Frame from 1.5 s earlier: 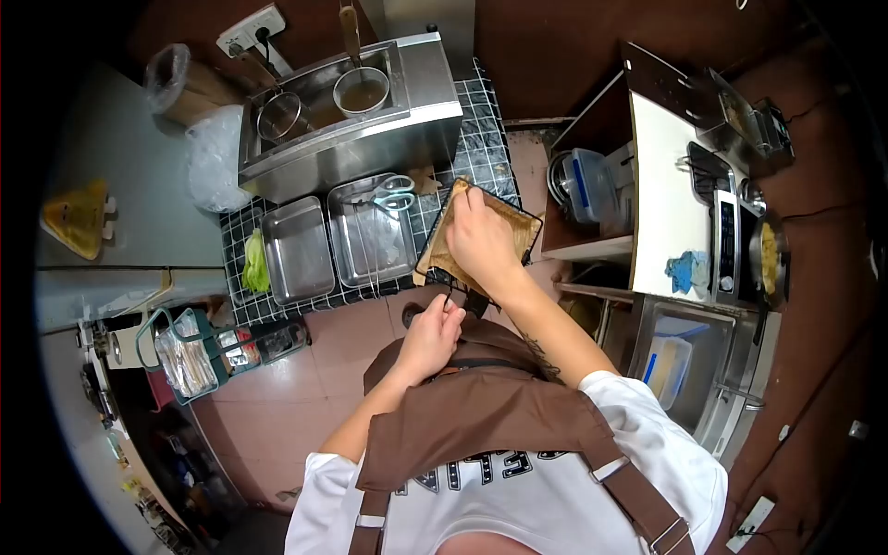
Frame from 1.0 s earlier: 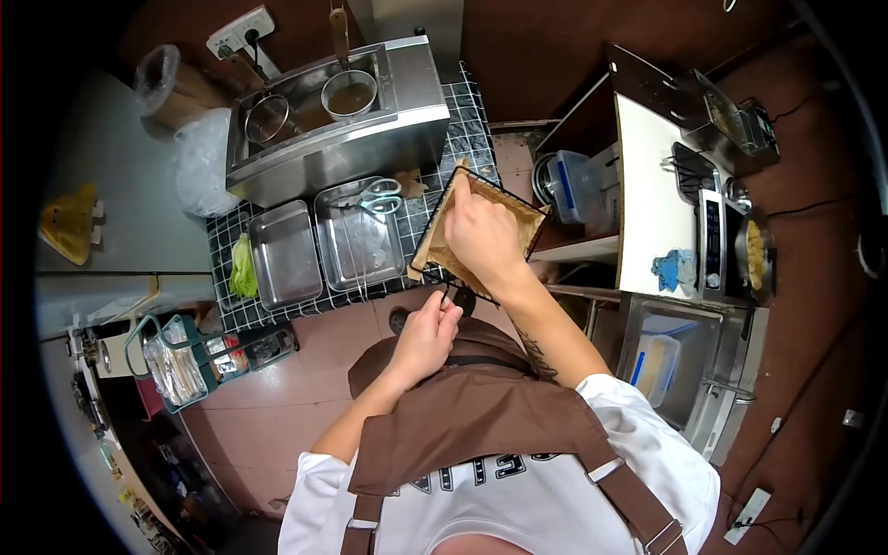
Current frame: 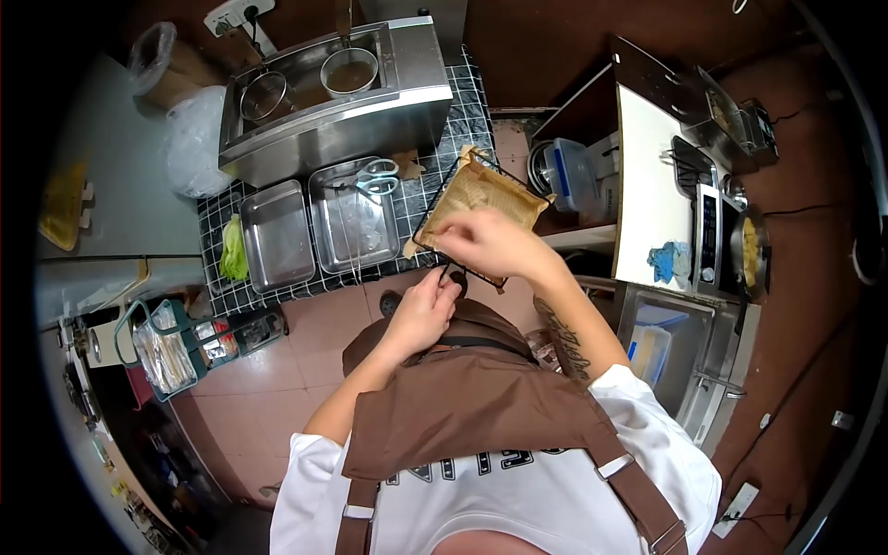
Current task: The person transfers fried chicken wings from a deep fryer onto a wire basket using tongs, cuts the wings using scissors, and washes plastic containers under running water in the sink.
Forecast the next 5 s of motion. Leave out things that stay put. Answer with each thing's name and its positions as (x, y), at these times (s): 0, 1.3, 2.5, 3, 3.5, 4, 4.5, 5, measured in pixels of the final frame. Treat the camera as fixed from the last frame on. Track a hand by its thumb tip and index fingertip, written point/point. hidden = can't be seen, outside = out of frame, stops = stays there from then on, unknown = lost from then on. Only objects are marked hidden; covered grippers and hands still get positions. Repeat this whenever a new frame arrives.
paper-lined square wire basket: (480, 215) (253, 312) (620, 190) (669, 222) (676, 203) stops
long metal tongs: (352, 234) (347, 222) (688, 265) (712, 281) (728, 200) (730, 163) stops
mesh fryer basket with black handle: (723, 111) (723, 111) (723, 111) (723, 111) (725, 109) (727, 108) (742, 108) (737, 110)
left hand: (457, 287)/(452, 296) (283, 360)/(285, 366) (585, 223)/(580, 214) (651, 217)/(644, 216) (709, 62)/(705, 77) (715, 81)/(711, 79) (723, 73)/(720, 72) (726, 68)/(723, 75)
right hand: (447, 239)/(445, 233) (348, 255)/(355, 239) (672, 298)/(676, 282) (689, 301)/(697, 298) (715, 190)/(722, 204) (715, 154)/(725, 169) stops

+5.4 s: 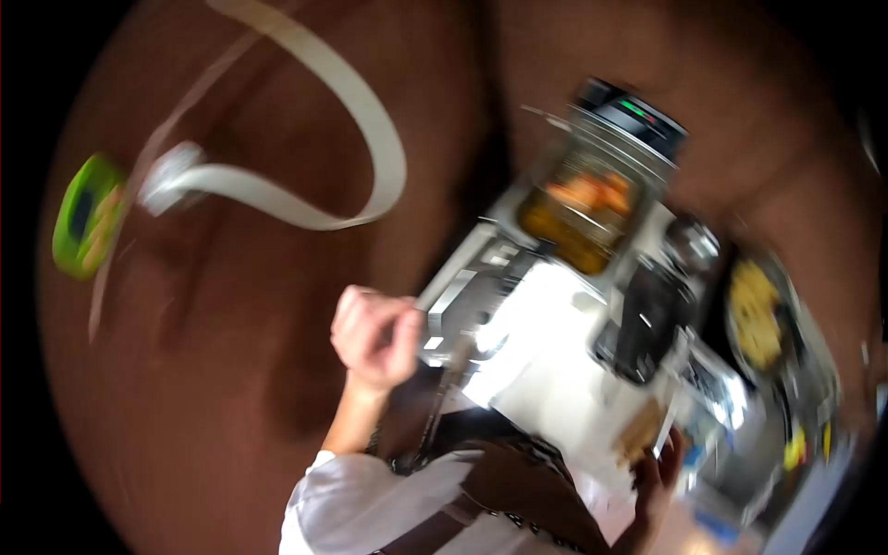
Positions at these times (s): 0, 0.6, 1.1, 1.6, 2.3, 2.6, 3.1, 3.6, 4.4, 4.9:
paper-lined square wire basket: (638, 434) (638, 434) (638, 434) (638, 434) (638, 434) (638, 434) (638, 434) (638, 434) (575, 407) (495, 347)
long metal tongs: (669, 416) (658, 390) (684, 405) (688, 325) (623, 198) (629, 169) (642, 182) (716, 272) (633, 207) (618, 199)
smaller fried chicken wing: (612, 193) (612, 193) (612, 193) (612, 193) (613, 182) (608, 158) (595, 165) stops
right hand: (648, 457)/(668, 426) (648, 451)/(664, 415) (666, 459)/(682, 428) (713, 385)/(722, 365) (644, 220)/(647, 215) (651, 199)/(653, 191) (675, 197)/(680, 192) (727, 302)/(733, 291) (647, 223)/(663, 222) (633, 213)/(637, 216)

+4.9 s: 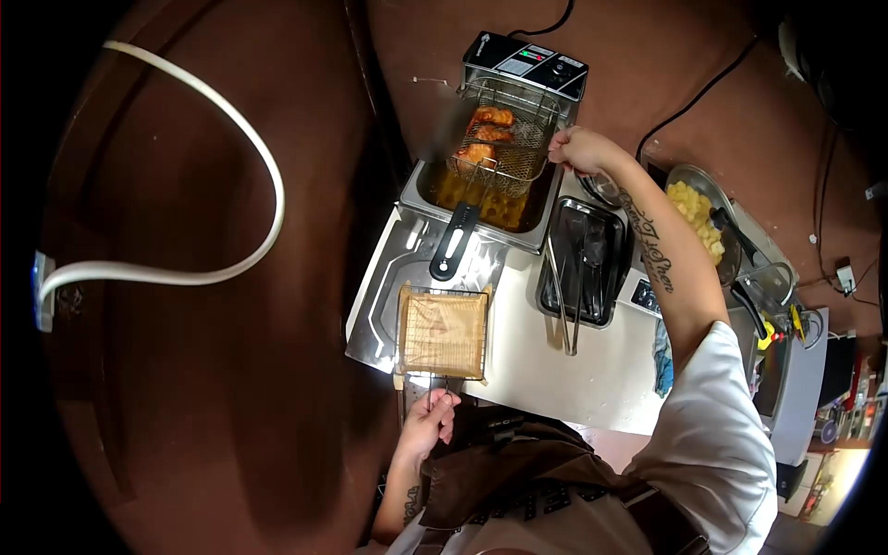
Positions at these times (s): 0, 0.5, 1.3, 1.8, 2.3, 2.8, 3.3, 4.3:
paper-lined square wire basket: (443, 333) (463, 312) (527, 347) (523, 350) (537, 351) (525, 348) (537, 354) (540, 356)
long metal tongs: (530, 146) (582, 141) (610, 326) (609, 317) (611, 313) (655, 343) (638, 382) (644, 365)
larger fried chicken wing: (479, 148) (519, 127) (545, 339) (541, 343) (544, 342) (538, 341) (550, 343) (555, 350)
left hand: (448, 395)/(456, 403) (465, 378)/(473, 386) (532, 420)/(539, 428) (532, 426)/(538, 432) (539, 432)/(545, 439) (536, 424)/(542, 429) (542, 430)/(549, 435) (546, 435)/(552, 440)
right hand: (549, 157)/(555, 159) (618, 168)/(616, 171) (650, 332)/(645, 333) (656, 313)/(644, 312) (656, 306)/(646, 305) (719, 337)/(708, 322) (698, 370)/(675, 359) (697, 346)/(686, 338)

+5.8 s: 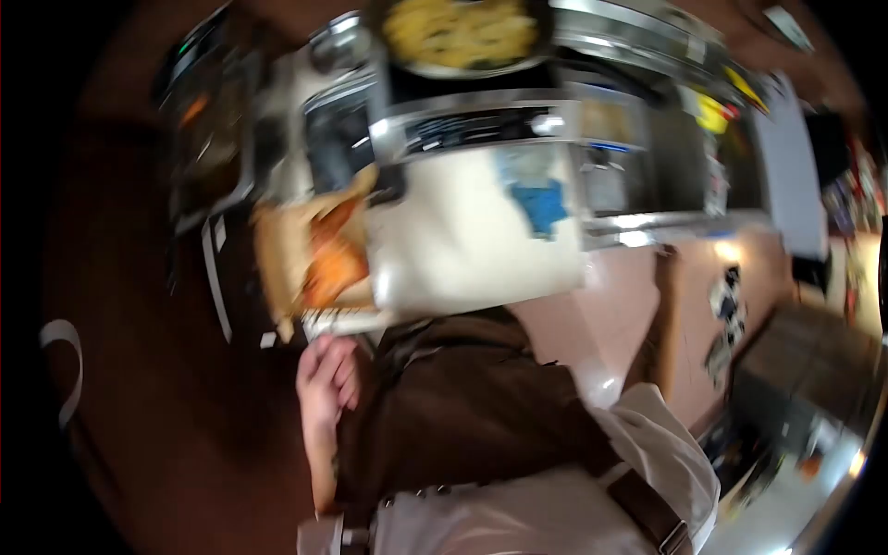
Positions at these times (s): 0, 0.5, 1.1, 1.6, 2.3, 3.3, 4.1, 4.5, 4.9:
paper-lined square wire basket: (318, 257) (268, 285) (259, 286) (259, 291) (257, 296) (257, 298) (259, 295) (259, 294) (282, 274)
long metal tongs: hidden (575, 170) (373, 225) (302, 282) (305, 280) (314, 271) (312, 283) (407, 234) (707, 206)
larger fried chicken wing: (333, 261) (280, 285) (273, 283) (272, 290) (270, 295) (271, 296) (272, 293) (273, 291) (292, 276)
left hand: (333, 345)/(345, 353) (286, 355)/(303, 361) (287, 348)/(304, 351) (288, 352)/(305, 355) (289, 356)/(306, 359) (290, 359)/(308, 361) unknown
right hand: (656, 251)/(663, 246) (611, 221)/(598, 208) (426, 202)/(399, 183) (325, 253)/(300, 247) (335, 256)/(303, 245) (342, 245)/(318, 239) (347, 253)/(305, 247) (465, 223)/(445, 213) (672, 235)/(660, 238)

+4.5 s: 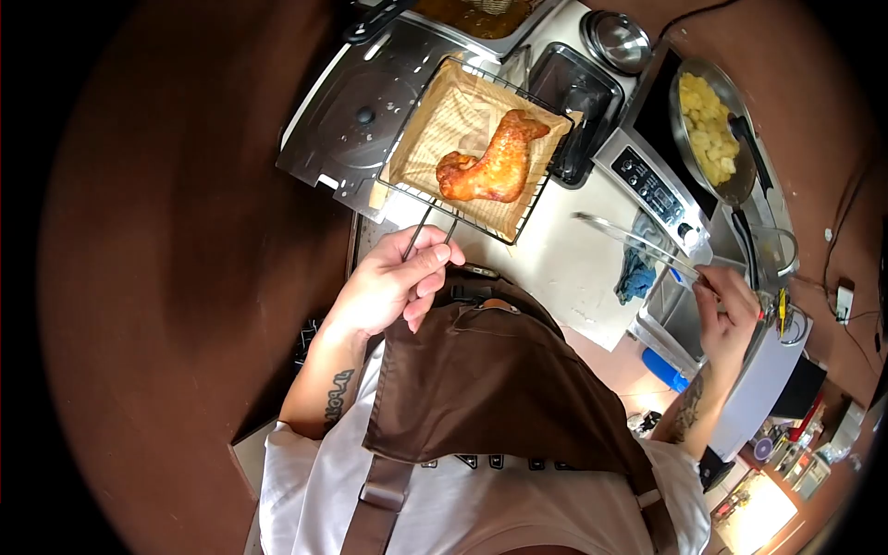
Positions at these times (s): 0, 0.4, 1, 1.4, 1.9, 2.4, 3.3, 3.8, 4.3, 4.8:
paper-lined square wire basket: (475, 150) (506, 157) (535, 162) (495, 145) (436, 122) (411, 119) (514, 169) (521, 177) (505, 166) (511, 169)
long metal tongs: (649, 248) (744, 368) (646, 325) (648, 266) outside outside (635, 150) (627, 176) (685, 211) (632, 245)
larger fried chicken wing: (498, 165) (514, 170) (544, 176) (509, 161) (452, 137) (422, 131) (532, 189) (541, 199) (526, 184) (532, 190)
smaller fried chicken wing: hidden hidden outside outside outside outside (514, 127) (501, 148) (484, 135) (490, 131)
left hand: (446, 243)/(456, 260) (457, 241)/(462, 257) (493, 242)/(495, 258) (467, 227)/(471, 245) (415, 210)/(423, 226) (384, 202)/(393, 214) (480, 248)/(483, 267) (488, 263)/(493, 279) (473, 251)/(476, 268) (477, 256)/(480, 272)
right hand: (702, 286)/(705, 272) (714, 369)/(705, 364) (644, 346)/(635, 336) (635, 309)/(628, 299) outside outside (707, 194)/(702, 170) (681, 212)/(682, 193) (746, 260)/(750, 242) (698, 270)/(702, 260)

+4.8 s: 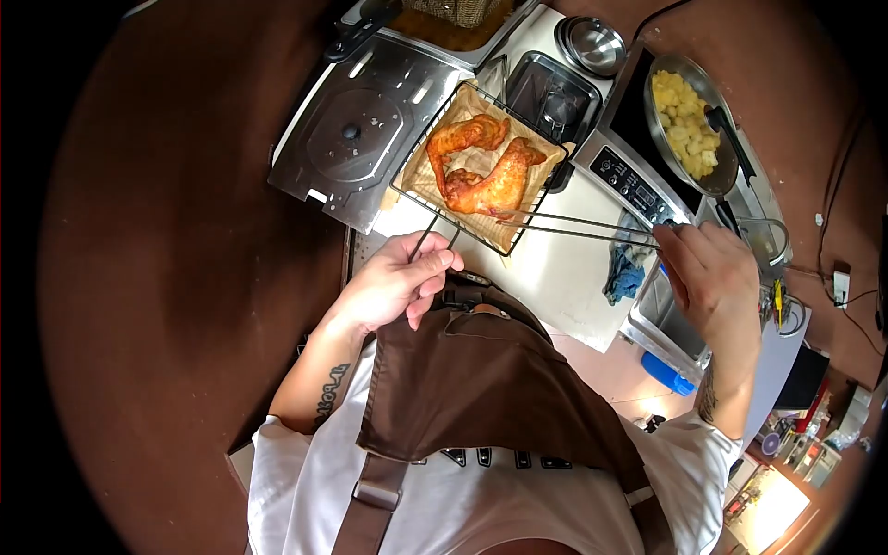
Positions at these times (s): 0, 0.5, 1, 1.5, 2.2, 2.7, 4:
paper-lined square wire basket: (479, 168) (476, 165) (478, 165) (476, 167) (471, 170) (469, 174) (461, 168)
left hand: (450, 251)/(455, 268) (450, 258)/(455, 275) (446, 260)/(454, 277) (444, 263)/(450, 279) (439, 269)/(446, 284) (437, 274)/(443, 287) (435, 262)/(442, 277)

